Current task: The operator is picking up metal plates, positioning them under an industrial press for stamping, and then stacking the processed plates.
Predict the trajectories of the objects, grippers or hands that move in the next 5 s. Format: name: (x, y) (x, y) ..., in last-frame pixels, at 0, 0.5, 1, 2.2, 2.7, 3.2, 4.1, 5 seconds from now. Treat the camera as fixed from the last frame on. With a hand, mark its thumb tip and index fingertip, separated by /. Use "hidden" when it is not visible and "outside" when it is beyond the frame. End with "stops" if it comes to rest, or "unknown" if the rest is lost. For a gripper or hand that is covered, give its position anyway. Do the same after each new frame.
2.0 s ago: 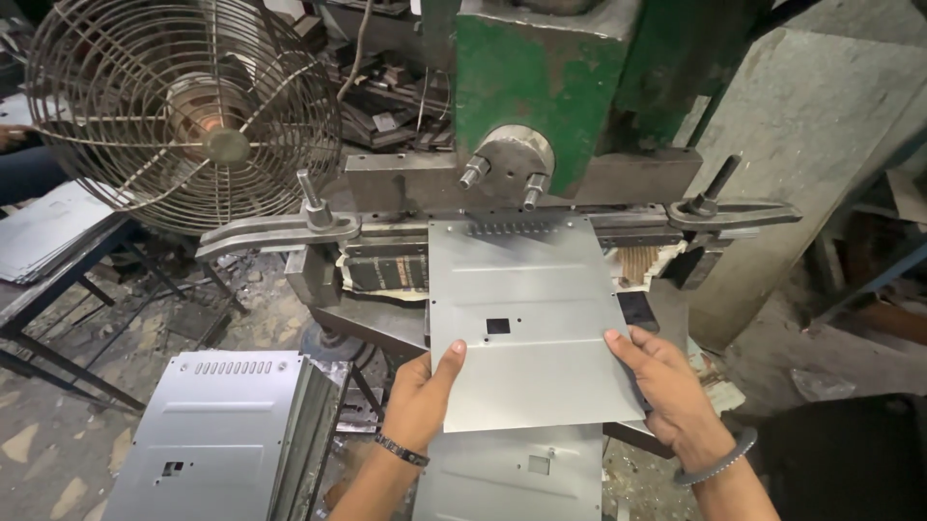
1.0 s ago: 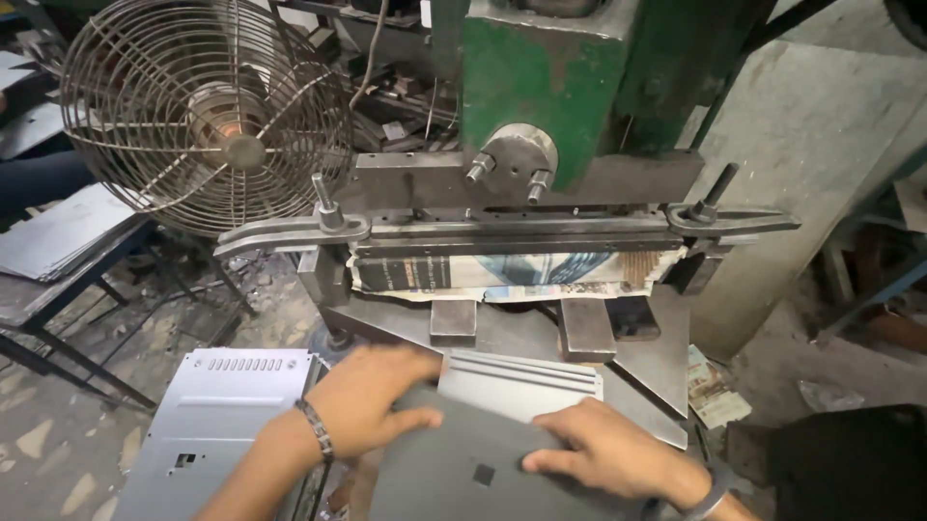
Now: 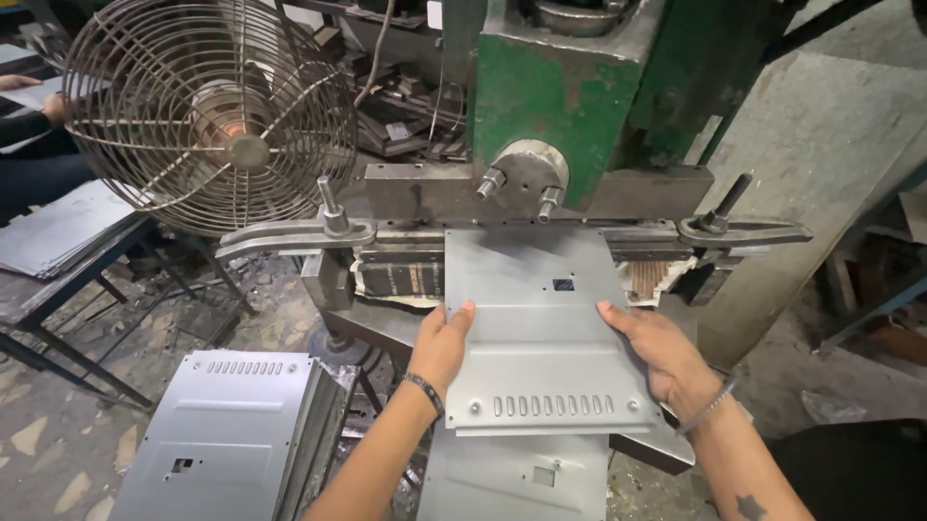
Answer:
gray louvered metal plate: (542, 323) (540, 324) (538, 325) (506, 495) stops
gray louvered metal plate: (222, 441) (222, 441) (222, 441) (227, 447) (222, 467) (214, 457) (198, 436) (540, 338)
left hand: (468, 307)/(471, 302) (464, 303)/(475, 299) (465, 312)/(468, 311) (157, 461)/(120, 478) (174, 507)/outside unknown
right hand: (603, 310)/(592, 322) (598, 306)/(586, 319) (599, 311)/(588, 320) (637, 465)/(625, 469) (636, 489)/(630, 494) (594, 478)/(583, 488) (551, 477)/(538, 485) (613, 324)/(602, 328)

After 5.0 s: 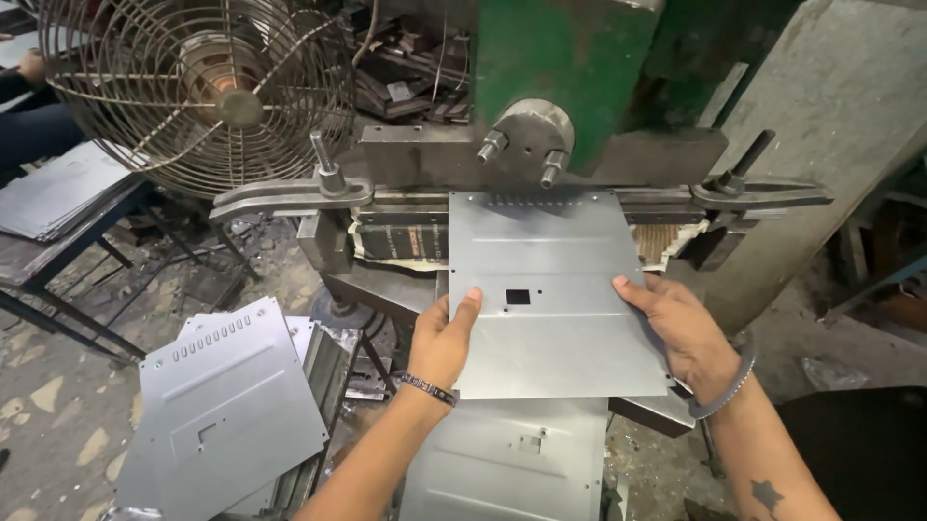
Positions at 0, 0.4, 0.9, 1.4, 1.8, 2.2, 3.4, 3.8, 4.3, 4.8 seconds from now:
gray louvered metal plate: (547, 292) (543, 295) (513, 380) (547, 288) (552, 287) (551, 290) (521, 455) stops
gray louvered metal plate: (220, 417) (220, 417) (220, 417) (220, 417) (220, 417) (220, 417) (542, 299) (555, 295) (554, 303) (552, 391)
left hand: (475, 293)/(488, 302) (497, 351)/(496, 330) (445, 299)/(407, 230) (470, 268)/(470, 266) (474, 269)/(471, 269) (402, 273)/(410, 275) (470, 319)/(482, 314) (482, 312)/(491, 324) (481, 316)/(493, 321) (494, 364)/(488, 363)
right hand: (621, 282)/(609, 287) (597, 275)/(627, 240) (550, 365)/(548, 355) (608, 272)/(599, 278) (610, 267)/(604, 268) (609, 264)/(604, 274) (611, 290)/(597, 295) (619, 280)/(610, 288) (614, 286)/(606, 294) (540, 351)/(529, 267)

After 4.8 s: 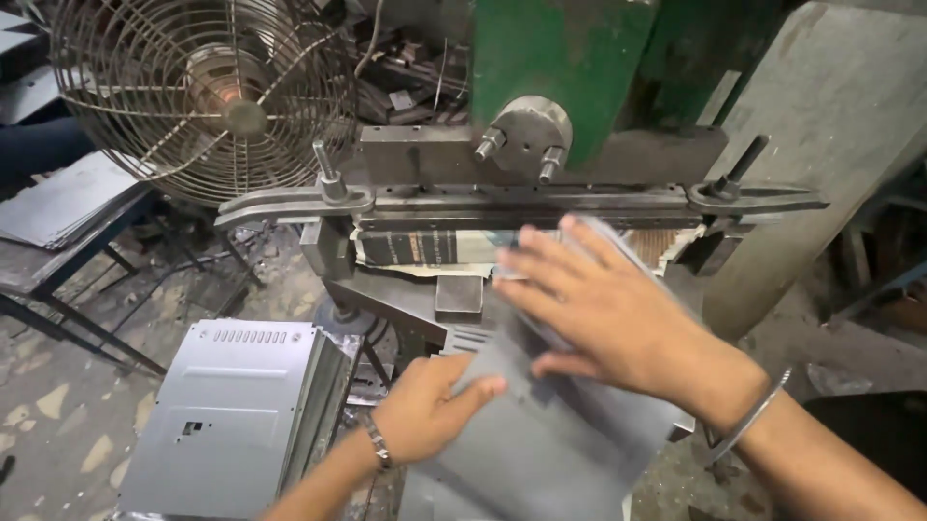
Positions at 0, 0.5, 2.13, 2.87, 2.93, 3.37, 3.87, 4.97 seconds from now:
gray louvered metal plate: (543, 398) (531, 337) (542, 296) (512, 457) stops
gray louvered metal plate: (226, 411) (226, 411) (226, 411) (208, 451) (207, 455) (237, 430) hidden (577, 419)
left hand: (489, 373)/(483, 372) (453, 306)/(426, 297) (90, 424)/(36, 447) unknown
right hand: (532, 359)/(518, 277) (595, 294)/(590, 307) (614, 281)/(599, 289) (630, 433)/(658, 418) (643, 441)/(663, 429) (625, 414)/(633, 403) (603, 432)/(593, 429) (675, 449)/(673, 439)

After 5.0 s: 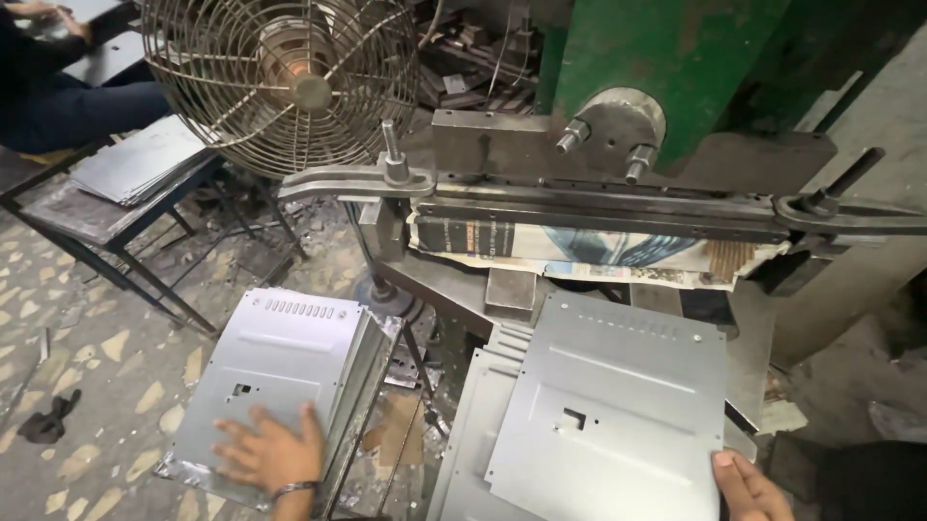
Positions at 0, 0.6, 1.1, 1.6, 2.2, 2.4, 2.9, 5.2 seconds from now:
gray louvered metal plate: (611, 423) (609, 347) (600, 298) (599, 302) (563, 399) (586, 332) (603, 293) (558, 462)
left hand: (306, 406)/(252, 408) (525, 327)/(542, 326) (523, 281)/(544, 287) (526, 300)/(530, 300) (524, 340)/(515, 279) (506, 297)/(455, 267) (530, 281)/(536, 278) unknown
right hand: (719, 468)/(717, 458) (708, 348)/(684, 351) (685, 284)/(662, 296) (682, 284)/(679, 285) (617, 363)/(625, 368) (678, 314)/(668, 325) (694, 286)/(684, 291) (670, 431)/(653, 428)

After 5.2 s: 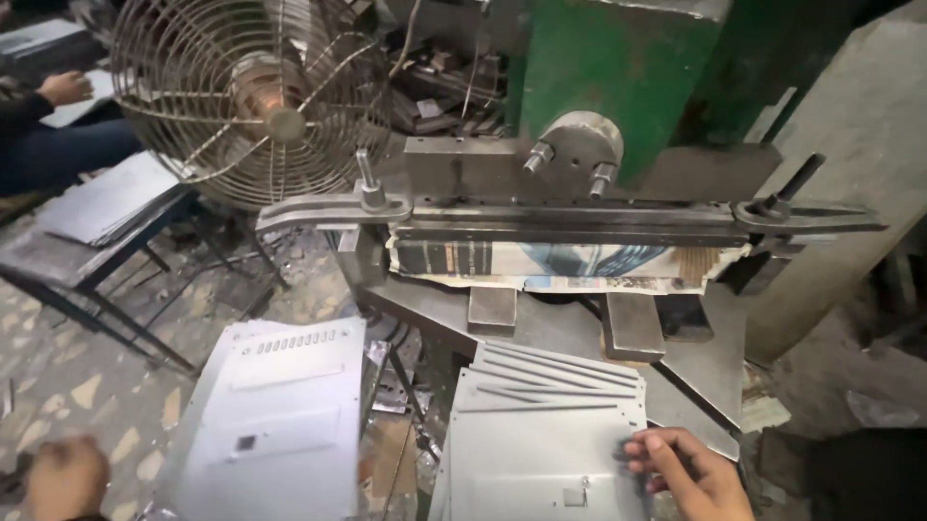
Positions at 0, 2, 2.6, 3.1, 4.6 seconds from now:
gray louvered metal plate: (275, 423) (169, 478) (598, 308) (605, 310) (600, 326)
right hand: (656, 439)/(640, 437) (598, 462)/(585, 463) (663, 298)/(646, 307) (657, 294)/(643, 300) (651, 314)/(639, 313)

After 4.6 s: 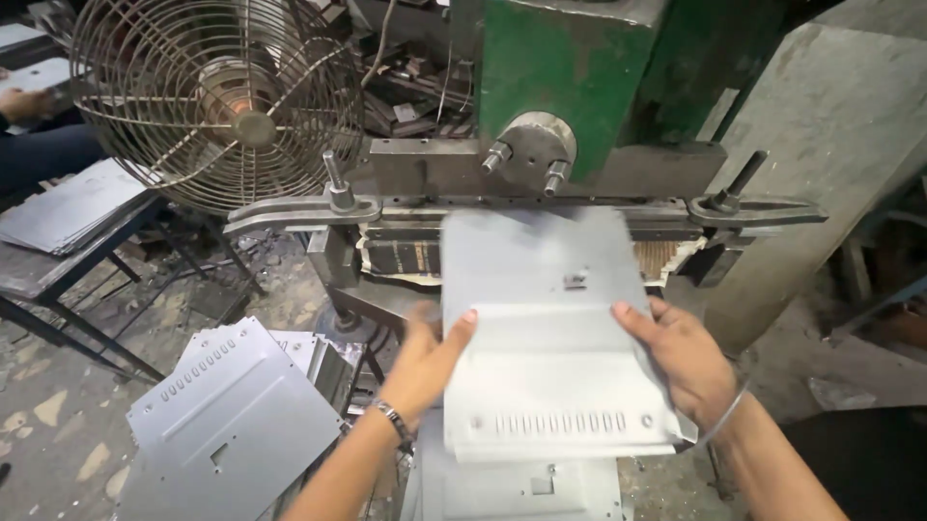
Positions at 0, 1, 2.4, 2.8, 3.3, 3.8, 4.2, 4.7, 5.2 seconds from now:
gray louvered metal plate: (550, 326) (564, 306) (533, 490) stops
gray louvered metal plate: (235, 431) (235, 431) (213, 423) (538, 319) (561, 311) (558, 316) (543, 354) (522, 397) (549, 313)
left hand: (467, 313)/(411, 297) (477, 299)/(490, 296) (107, 512)/(112, 474) (458, 350)/(472, 350) (479, 342)/(491, 343) (479, 345)/(488, 346) (484, 421)/(490, 392) (439, 337)/(369, 304) (484, 297)/(493, 304)
right hand: (613, 314)/(603, 314) (613, 287)/(602, 293) (609, 408)/(592, 409) (613, 326)/(595, 324) (621, 318)/(606, 322) (620, 320)/(606, 325) (595, 347)/(626, 261) (585, 374)/(579, 385) (615, 299)/(603, 310)

